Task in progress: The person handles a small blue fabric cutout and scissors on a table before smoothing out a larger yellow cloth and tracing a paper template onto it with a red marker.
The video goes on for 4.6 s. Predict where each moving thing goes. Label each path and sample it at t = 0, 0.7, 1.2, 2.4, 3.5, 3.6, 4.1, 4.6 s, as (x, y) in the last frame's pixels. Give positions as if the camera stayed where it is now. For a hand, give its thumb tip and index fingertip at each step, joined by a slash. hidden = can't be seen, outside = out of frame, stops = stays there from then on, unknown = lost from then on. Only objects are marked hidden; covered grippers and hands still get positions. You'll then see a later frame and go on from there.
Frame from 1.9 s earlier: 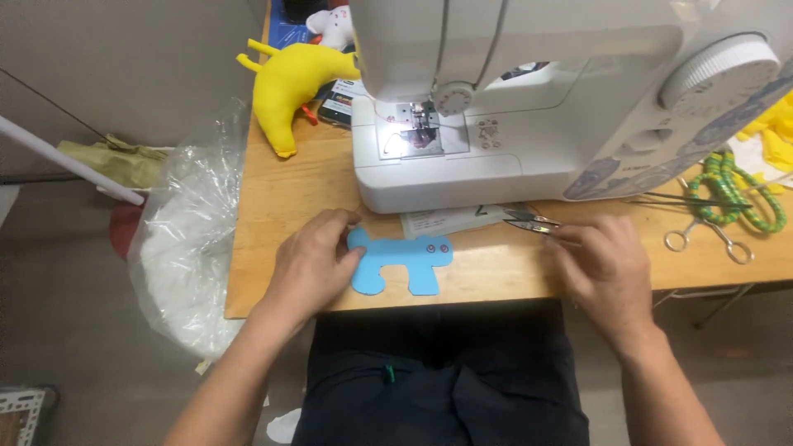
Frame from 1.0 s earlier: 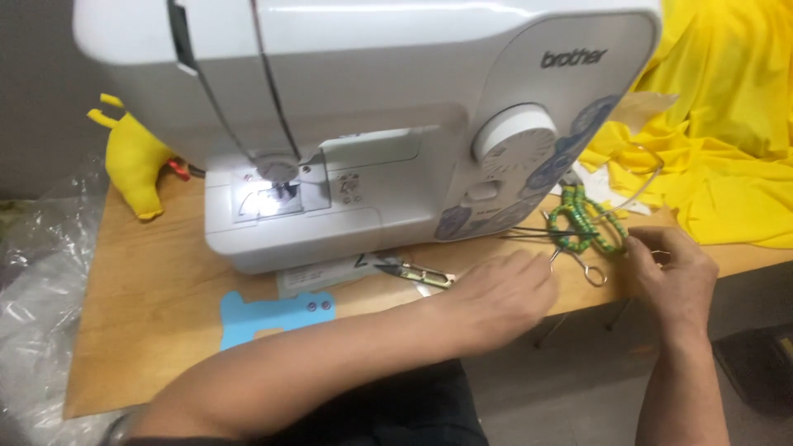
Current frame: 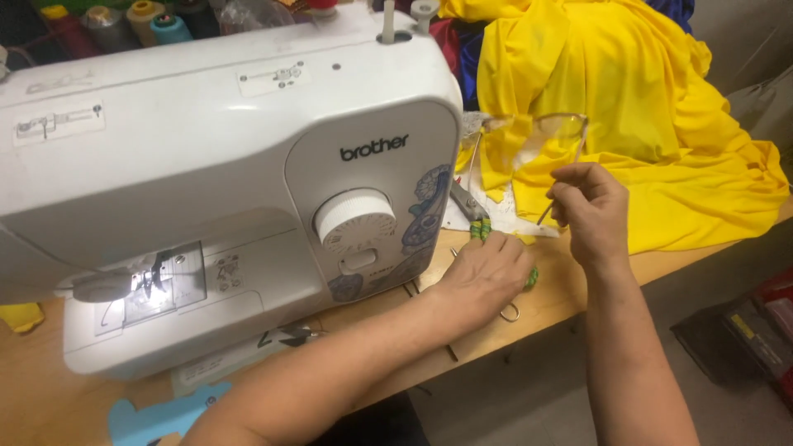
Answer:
large yellow cloth: (626, 118) (626, 118) (622, 133) (615, 159) (613, 143) (608, 135) (647, 159) (614, 170)
eyeglasses: (535, 136) hidden hidden (422, 117) stops
left hand: (516, 271)/(513, 268) (463, 325)/(479, 315) (539, 284)/(519, 246) (586, 268)/(579, 237) (586, 252)/(570, 218) (585, 251)/(571, 219) (588, 223)/(590, 197) (607, 232)/(596, 208)
right hand: (557, 187)/(557, 175) (430, 90)/(432, 84) (567, 215)/(587, 191) (654, 236)/(670, 219) outside/(525, 442) outside/(529, 436) (647, 343)/(637, 358) (689, 198)/(689, 197)

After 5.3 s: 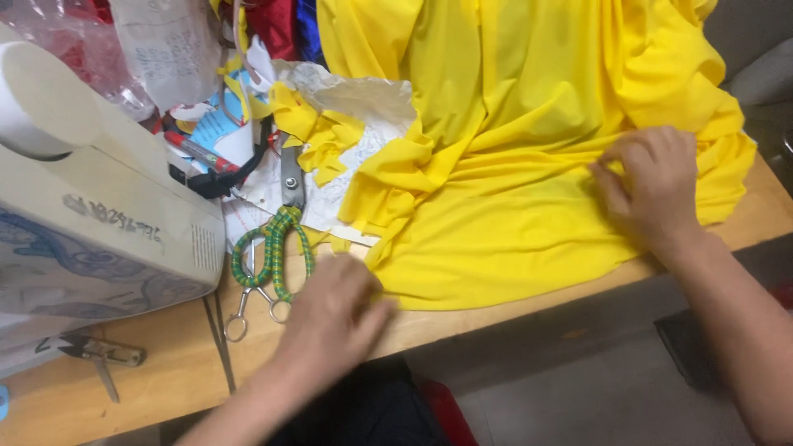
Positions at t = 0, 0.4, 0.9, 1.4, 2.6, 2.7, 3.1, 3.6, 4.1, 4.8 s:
large yellow cloth: (533, 136) (527, 138) (521, 147) (516, 142) (525, 148) (531, 139) (495, 114) (353, 64) stops
blue arched cat-shaped paper template: (217, 128) (217, 128) (217, 128) (217, 128) (217, 128) (217, 128) (217, 128) (217, 128) (217, 128) (201, 124)
left hand: (391, 298)/(368, 298) (399, 340)/(377, 348) (421, 269)/(418, 229) (415, 227)/(404, 228) (473, 325)/(487, 259) (470, 324)/(482, 250) (429, 327)/(437, 254) (393, 349)/(387, 303) (385, 339)/(378, 302) (384, 326)/(374, 303)
right hand: (594, 160)/(612, 161) (570, 255)/(589, 249) (560, 223)/(563, 213) (561, 205)/(565, 208) (535, 240)/(528, 224) (509, 290)/(477, 238) (481, 299)/(444, 238) (219, 122)/(221, 127) (215, 114)/(196, 116) (201, 112)/(199, 103)

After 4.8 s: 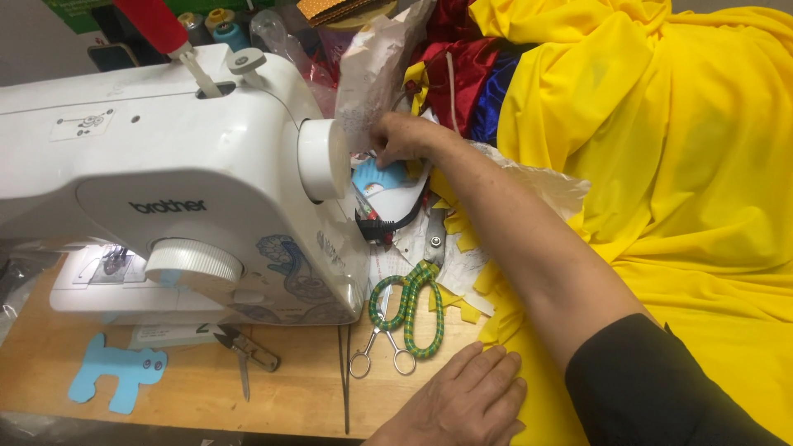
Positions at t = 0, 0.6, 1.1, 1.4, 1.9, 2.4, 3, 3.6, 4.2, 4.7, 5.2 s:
blue arched cat-shaped paper template: (378, 175) (376, 149) (385, 94) (440, 153) (431, 178) (420, 170) (427, 202) stops
white printed paper template: (396, 202) (396, 202) (396, 202) (396, 202) (396, 202) (396, 202) (396, 202) (396, 202) (380, 136) (369, 46) (354, 71)
small yellow fabric scrap: hidden hidden hidden hidden hidden hidden hidden hidden (411, 125) (402, 95) (371, 130)
left hand: (525, 414)/(517, 385) (524, 413)/(518, 385) (520, 409)/(517, 386) (521, 412)/(518, 387) (523, 416)/(520, 387) (525, 417)/(517, 385) (525, 413)/(521, 381) (511, 388)/(520, 374) (520, 401)/(517, 381) (530, 419)/(520, 384) (523, 411)/(517, 385)
right hand: (379, 164)/(380, 157) (378, 134)/(379, 127) (406, 89)/(409, 73) (450, 135)/(457, 134) (449, 161)/(444, 165) (435, 161)/(420, 154) (423, 122)/(397, 136) (364, 178)/(371, 151) (388, 88)/(389, 88) (414, 32)/(418, 33) (373, 71)/(371, 58)

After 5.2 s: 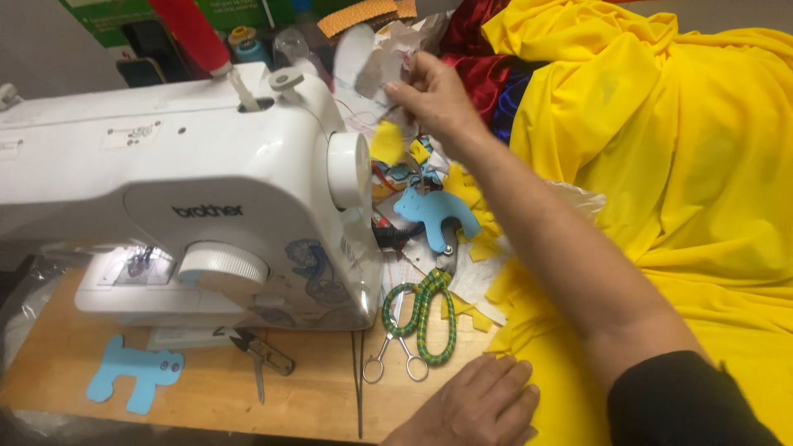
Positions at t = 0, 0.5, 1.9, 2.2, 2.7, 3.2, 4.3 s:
large yellow cloth: (669, 211) (669, 211) (669, 211) (669, 211) (760, 294) (751, 293) (723, 277)
white printed paper template: (374, 87) (512, 174) (718, 325) (717, 305) (661, 371) (637, 383) (622, 366)
small yellow fabric scrap: (388, 142) (539, 201) (588, 261) (488, 198) hidden hidden hidden
left hand: (536, 417)/(530, 392) (534, 429)/(537, 404) (579, 257)/(586, 258) (488, 181)/(495, 142) (564, 269)/(585, 265) (577, 224)/(573, 232) (528, 268)/(535, 280)
right hand: (392, 86)/(389, 74) (570, 134)/(556, 141) outside (781, 356)/outside (718, 426)/(714, 419) outside/(654, 423) outside/(625, 397)

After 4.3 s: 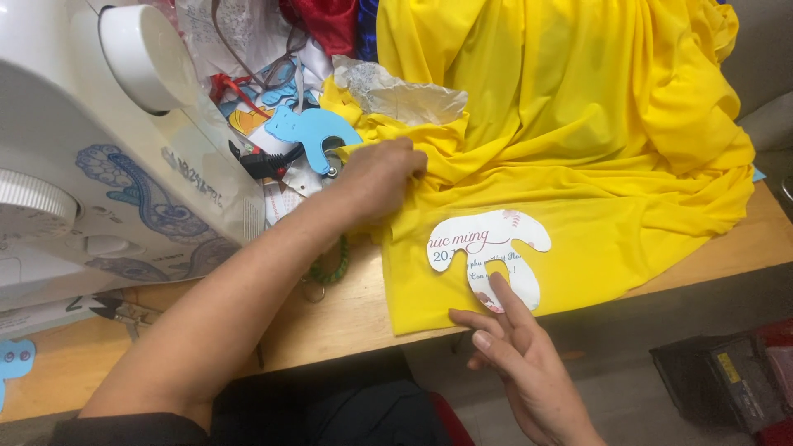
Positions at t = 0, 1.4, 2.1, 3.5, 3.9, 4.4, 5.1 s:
large yellow cloth: (558, 149) (560, 160) (556, 156) (543, 155) (552, 154) (546, 150) (549, 145)
white printed paper template: (488, 245) (503, 250) (477, 251) (470, 248) (471, 248) (469, 250) (480, 248)
left hand: (407, 176)/(416, 187) (483, 313)/(489, 261) (397, 235)/(399, 230) (378, 212)/(381, 177) (360, 119)/(363, 117) (424, 332)/(420, 309) (461, 305)/(461, 267)
right hand: (478, 335)/(495, 272) (550, 262)/(545, 243) (525, 282)/(521, 246) (488, 287)/(468, 263) (487, 289)/(468, 264) (484, 291)/(466, 265) (464, 165)/(470, 161)

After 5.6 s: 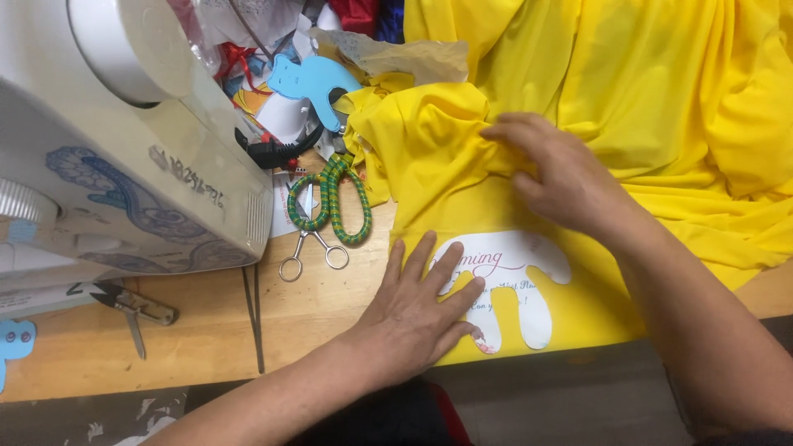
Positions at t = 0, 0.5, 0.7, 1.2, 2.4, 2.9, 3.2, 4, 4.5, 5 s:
large yellow cloth: (595, 149) (580, 164) stops
white printed paper template: (502, 264) (498, 267) (498, 265) (492, 266) (469, 265) (471, 268) stops
left hand: (474, 329)/(478, 283) (463, 279)/(433, 263) (460, 281)/(436, 264) (443, 263)/(430, 259) (413, 311)/(410, 287) (426, 313)/(422, 278) (425, 314)/(422, 282) (433, 304)/(436, 282) (447, 340)/(454, 281) (446, 340)/(453, 280)
right hand: (528, 174)/(485, 133) (566, 264)/(581, 258) (551, 273)/(572, 264) (553, 269)/(563, 265) (527, 271)/(531, 263) (527, 275)/(529, 267) (526, 275)/(538, 261) (501, 312)/(503, 272) (499, 327)/(501, 275) (502, 344)/(498, 273)

